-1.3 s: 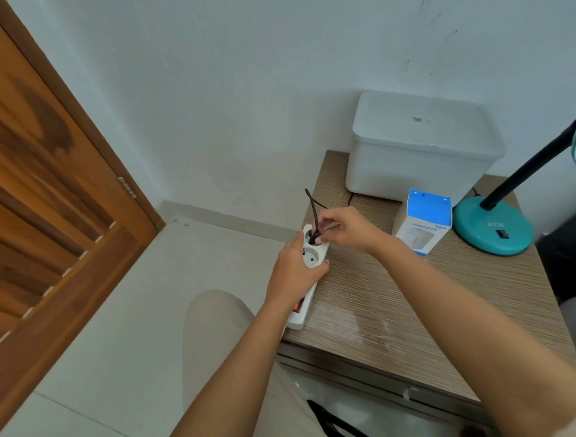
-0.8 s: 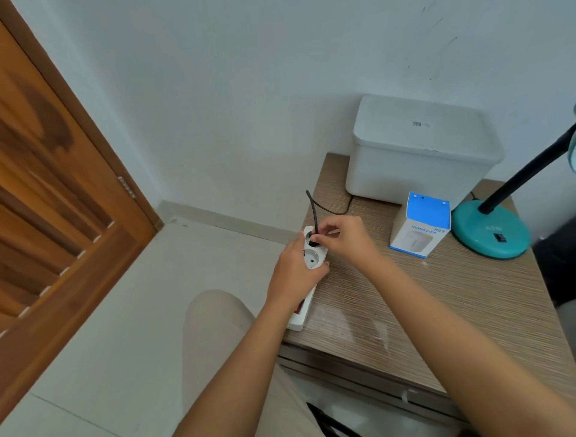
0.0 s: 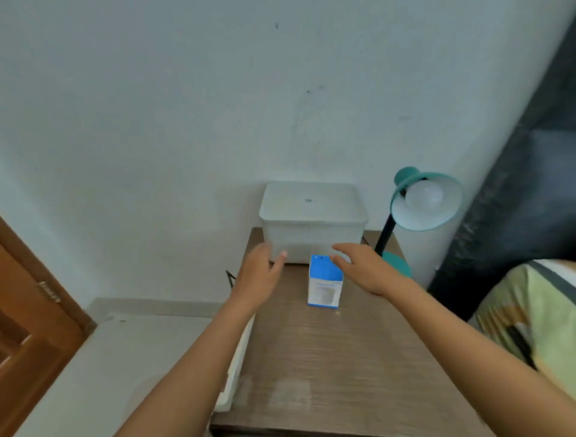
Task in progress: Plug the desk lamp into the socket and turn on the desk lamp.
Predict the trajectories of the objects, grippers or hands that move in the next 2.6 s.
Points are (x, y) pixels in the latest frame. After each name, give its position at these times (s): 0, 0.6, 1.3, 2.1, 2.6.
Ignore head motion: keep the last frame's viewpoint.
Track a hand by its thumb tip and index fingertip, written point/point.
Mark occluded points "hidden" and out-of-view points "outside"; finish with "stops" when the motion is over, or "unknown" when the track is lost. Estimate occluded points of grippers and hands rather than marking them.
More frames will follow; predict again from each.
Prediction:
left hand: (287, 250)/(279, 241) (394, 274)/(374, 254) (388, 281)/(362, 261) stops
right hand: (334, 255)/(335, 245) (399, 272)/(406, 258) (389, 272)/(398, 257) stops

